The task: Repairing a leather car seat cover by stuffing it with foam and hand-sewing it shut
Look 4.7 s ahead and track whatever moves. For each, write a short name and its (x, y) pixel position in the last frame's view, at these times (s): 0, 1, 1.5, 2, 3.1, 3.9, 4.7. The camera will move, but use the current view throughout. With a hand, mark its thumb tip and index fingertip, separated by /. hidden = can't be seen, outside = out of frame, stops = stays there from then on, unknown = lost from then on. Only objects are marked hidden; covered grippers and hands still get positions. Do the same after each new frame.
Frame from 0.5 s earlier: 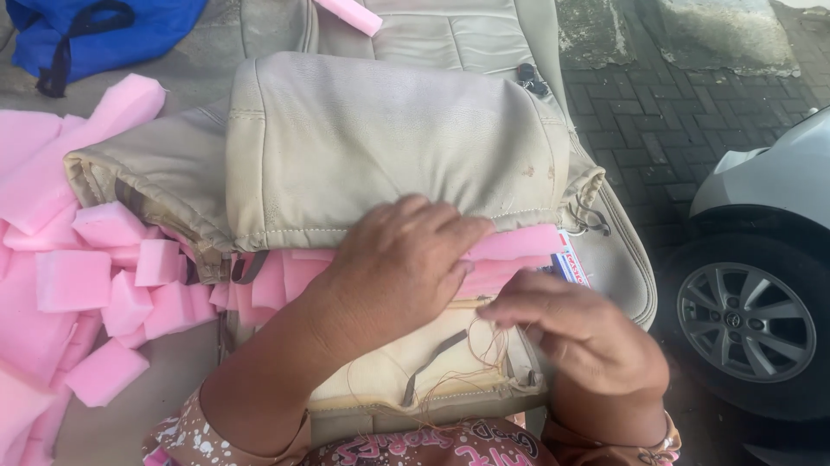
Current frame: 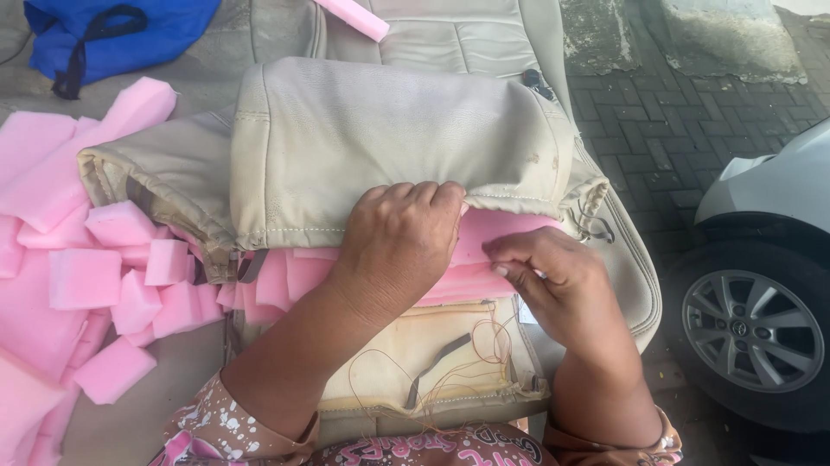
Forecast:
sewing needle with red thread: (485, 256) (485, 236) (468, 206) (699, 230) (464, 245) (467, 247) (482, 410)
left hand: (456, 203)/(442, 217) (470, 225)/(457, 231) (458, 237)/(450, 254) (475, 259)/(493, 214) (544, 403)/(564, 397) (489, 406)/(484, 415) outside
right hand: (492, 258)/(491, 251) (485, 234)/(499, 230) (463, 190)/(463, 193) (694, 244)/(674, 249) (477, 251)/(464, 233) (479, 261)/(466, 243) (508, 449)/(496, 449)

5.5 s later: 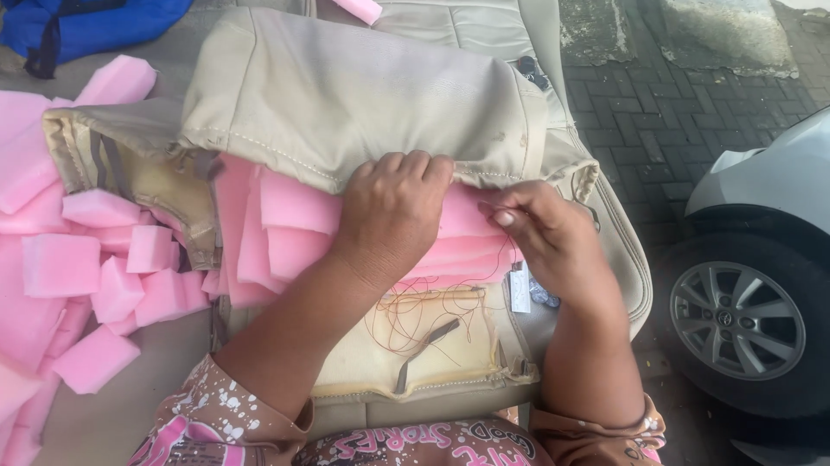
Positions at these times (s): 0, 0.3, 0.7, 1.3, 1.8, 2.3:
beige leather seat cover: (370, 104) (383, 111) (379, 108) (422, 127) (411, 126) (391, 124)
sewing needle with red thread: (486, 205) (496, 216) (495, 198) (503, 178) (497, 152) (475, 140)
left hand: (439, 173)/(438, 183) (463, 183)/(472, 176) (464, 161)/(464, 176) (491, 166)/(491, 178) (487, 173)/(487, 175) (475, 194)/(481, 175)
right hand: (498, 211)/(498, 210) (493, 233)/(492, 226) (504, 229)/(501, 218) (509, 185)/(510, 182) (504, 179)/(506, 186) (503, 182)/(504, 190)

